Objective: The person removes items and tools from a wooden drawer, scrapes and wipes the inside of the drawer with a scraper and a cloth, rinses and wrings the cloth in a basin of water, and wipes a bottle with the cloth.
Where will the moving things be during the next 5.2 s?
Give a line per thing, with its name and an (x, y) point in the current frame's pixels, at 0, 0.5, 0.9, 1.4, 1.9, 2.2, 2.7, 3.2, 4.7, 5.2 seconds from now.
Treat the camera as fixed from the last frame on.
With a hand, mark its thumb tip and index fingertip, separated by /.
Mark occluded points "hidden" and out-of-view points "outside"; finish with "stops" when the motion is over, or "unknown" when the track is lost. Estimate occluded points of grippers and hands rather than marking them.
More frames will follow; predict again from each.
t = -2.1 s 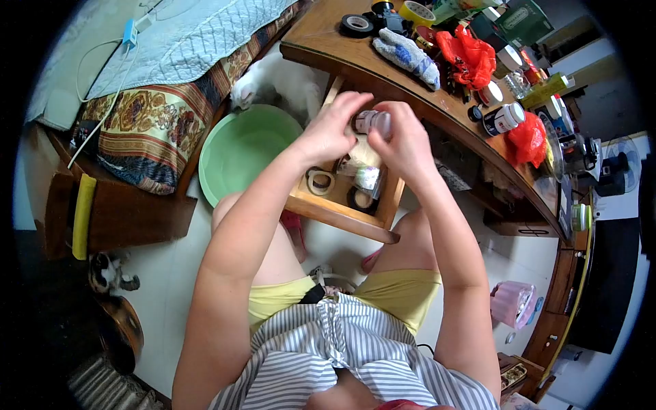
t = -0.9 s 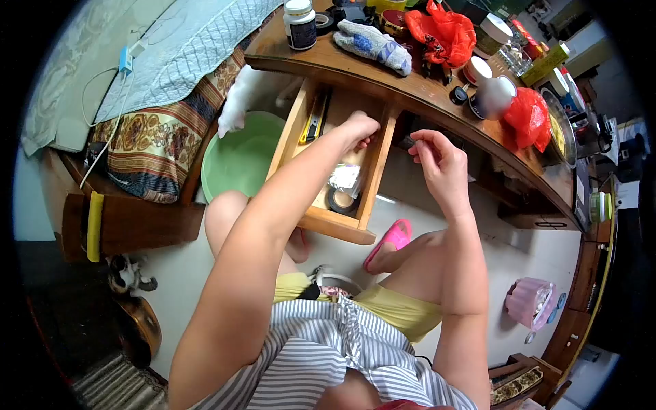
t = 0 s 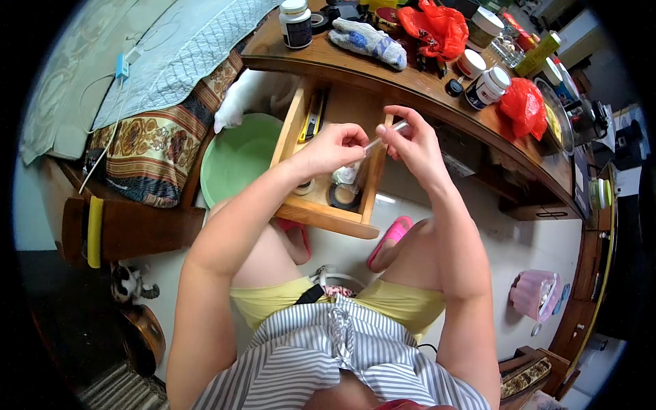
slim clear plastic tube: (384, 136) (427, 65) (409, 50) (414, 63) stops
clear bag of cotton swabs: (346, 173) (346, 173) (346, 173) (335, 170) (339, 151) (349, 128) (347, 121) (343, 111) (338, 133) (338, 128)
left hand: (365, 151)/(366, 149) (334, 107)/(337, 94) (310, 98)/(313, 87) (304, 98)/(310, 91) (336, 129)/(344, 123) (334, 122)/(338, 116) (329, 116)/(332, 110) (321, 105)/(323, 103) (336, 123)/(332, 93) (328, 113)/(328, 93)
right hand: (385, 126)/(384, 124) (443, 87)/(445, 78) (417, 60)/(420, 59) (346, 190)/(356, 177) (353, 144)/(352, 141) (366, 114)/(368, 108) (368, 110)/(368, 115) (363, 120)/(364, 121) (341, 133)/(339, 131) (350, 121)/(348, 126)

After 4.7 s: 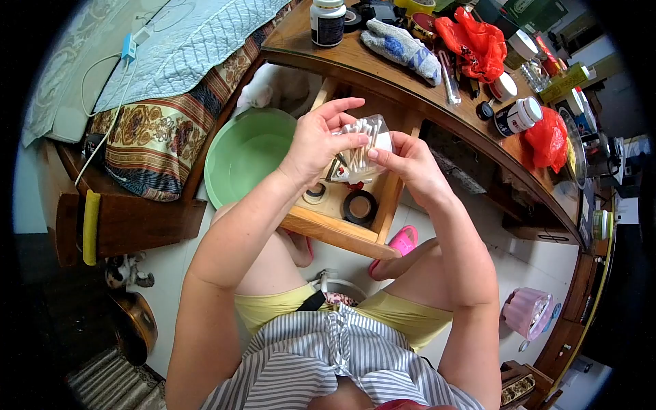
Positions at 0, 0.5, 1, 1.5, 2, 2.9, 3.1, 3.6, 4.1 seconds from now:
clear bag of cotton swabs: (362, 146) (362, 139) (357, 140) (377, 135) (445, 170) (547, 320) (547, 320) hidden hidden
left hand: (366, 139)/(363, 104) (358, 126)/(358, 102) (355, 122)/(348, 105) (370, 137)/(363, 103) (464, 182)/(464, 145) (514, 295)/(515, 293) (516, 291)/(517, 288) (517, 280)/(520, 281) (347, 98)/(351, 91)
right hand: (370, 150)/(367, 146) (381, 139)/(376, 142) (370, 146)/(371, 141) (366, 152)/(370, 132) (468, 201)/(452, 170) (541, 329)/(538, 327) (514, 305)/(511, 303) (520, 244)/(517, 234) (396, 206)/(395, 199)

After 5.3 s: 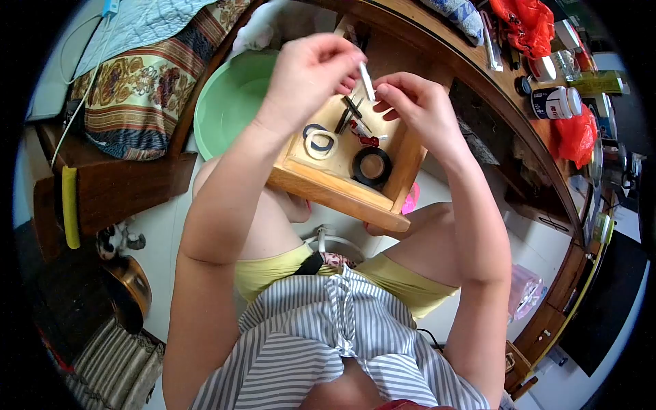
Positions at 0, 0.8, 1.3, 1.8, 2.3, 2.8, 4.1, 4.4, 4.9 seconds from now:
small white-handled screwdriver: (366, 80) (354, 90) (322, 82) (319, 86) (368, 86) (394, 102) (377, 102) (323, 75) (297, 66)
small black-handled screwdriver: (352, 107) (361, 100) (332, 84) (332, 83) (368, 86) (390, 105) (367, 121) (326, 81) (309, 67)
small black-handled screwdriver: (343, 120) (343, 120) (344, 119) (345, 120) (387, 100) (412, 106) (387, 123) (335, 87) (313, 71)
keys with red ribbon: (364, 135) (364, 135) (364, 135) (364, 135) (364, 135) (364, 135) (364, 135) (364, 135) (379, 118)
left hand: (358, 54)/(363, 57) (367, 88)/(373, 83) (336, 86)/(347, 70) (326, 83)/(342, 68) (379, 100)/(390, 79) (403, 113)/(413, 97) (394, 110)/(403, 105) (340, 69)/(350, 73) (314, 51)/(326, 50)
right hand: (380, 88)/(375, 88) (390, 102)/(374, 83) (365, 112)/(353, 104) (374, 114)/(372, 105) (401, 84)/(398, 71) (422, 89)/(420, 74) (398, 86)/(394, 82) (378, 128)/(386, 126) (396, 115)/(396, 110)

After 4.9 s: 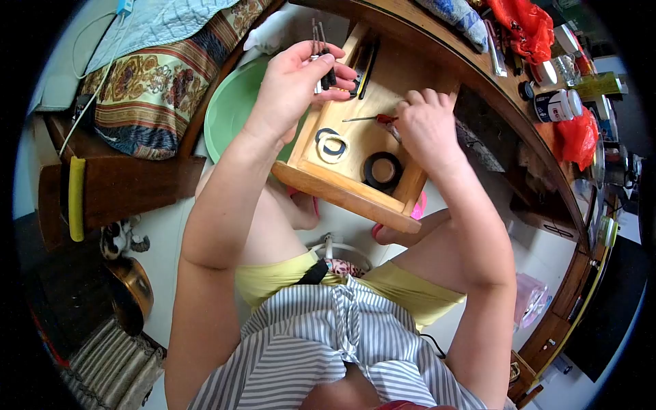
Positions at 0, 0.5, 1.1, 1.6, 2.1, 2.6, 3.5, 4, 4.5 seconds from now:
small white-handled screwdriver: (316, 68) (313, 68) (368, 70) (386, 82) (408, 106) (408, 88) (520, 85) stops
small black-handled screwdriver: (324, 72) (321, 73) (374, 72) (394, 85) (410, 118) (423, 95) (516, 85) stops
small black-handled screwdriver: (331, 72) (327, 72) (379, 75) (399, 87) (414, 120) (425, 98) (511, 84) stops
white tape roll: (331, 148) (329, 152) (497, 1) (494, 23) stops
left hand: (331, 54)/(342, 54) (327, 54)/(337, 54) (385, 68)/(391, 66) (401, 74)/(414, 76) (419, 114)/(429, 118) (424, 97)/(429, 102) (403, 88)/(411, 74) (401, 84)/(409, 72) (346, 42)/(354, 33)
right hand: (406, 120)/(406, 115) (340, 141)/(341, 136) outside/(499, 1) (429, 54)/(423, 46) (425, 89)/(423, 86) (452, 88)/(447, 86) (518, 106)/(503, 106) (528, 110)/(497, 104) (389, 122)/(391, 121)

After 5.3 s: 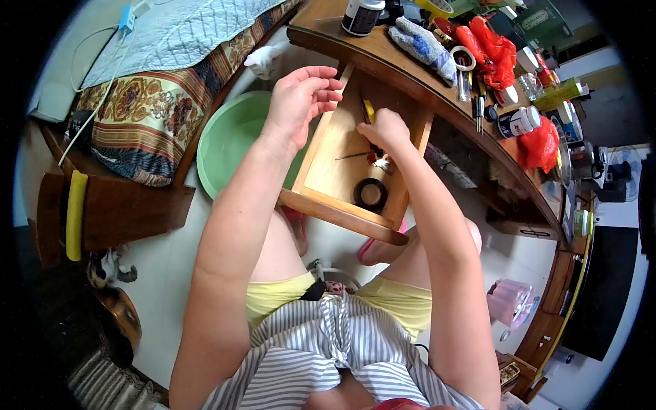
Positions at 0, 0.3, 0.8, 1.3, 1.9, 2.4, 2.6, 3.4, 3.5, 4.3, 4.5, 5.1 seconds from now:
yellow utility knife: (369, 111) (410, 135) (416, 85) (415, 37) (501, 70) (501, 103) (499, 100) (391, 66) (379, 64) (502, 143) (531, 185) (465, 132)
black pencil: (363, 107) (391, 108) (390, 62) (343, 24) (393, 48) (399, 31) (394, 37) stops
white and blue cloth: (424, 48) (424, 48) (424, 48) (424, 48) (424, 48) (424, 48) (424, 48) (438, 14) (477, 50) (400, 158) (442, 142) (400, 176)
left hand: (324, 79)/(333, 74) (362, 102)/(366, 105) (375, 114)/(376, 87) (338, 80)/(332, 56) (365, 89)/(371, 71) (397, 56)/(391, 50) (419, 76)/(413, 64) (353, 67)/(384, 72) (345, 68)/(380, 73) (397, 121)/(421, 134) (412, 142)/(444, 152) (387, 116)/(410, 122)
right hand: (361, 129)/(376, 126) (390, 128)/(391, 134) (385, 82)/(381, 94) (404, 51)/(411, 34) (479, 85)/(482, 77) (473, 103)/(474, 91) (466, 104)/(464, 91) (448, 24)/(457, 12) (491, 46)/(495, 34) (419, 182)/(437, 146) (451, 165)/(475, 133) (416, 198)/(428, 163)

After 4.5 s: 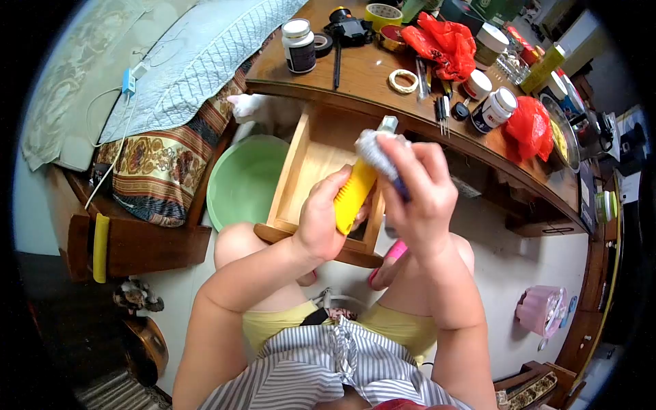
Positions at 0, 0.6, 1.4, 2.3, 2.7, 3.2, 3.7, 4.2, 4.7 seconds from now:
yellow utility knife: (359, 184) (336, 147) (351, 158) (351, 155) (348, 158) (337, 156) (351, 169) (359, 181) (349, 168)
white and blue cloth: (380, 157) (347, 200) (343, 178) (349, 176) (340, 189) (326, 201) (371, 157) (415, 136) (381, 156)
left hand: (333, 165)/(370, 168) (319, 145)/(349, 145) (298, 142)/(354, 143) (325, 147)/(349, 150) (329, 152)/(354, 154) (319, 153)/(341, 160) (336, 162)/(356, 159) (343, 175)/(365, 164) (329, 161)/(353, 157)
right hand: (386, 179)/(388, 139) (356, 220)/(348, 183) (353, 205)/(343, 174) (355, 198)/(349, 166) (350, 206)/(337, 182) (338, 224)/(325, 200) (378, 174)/(373, 151) (415, 152)/(420, 126) (383, 171)/(380, 143)

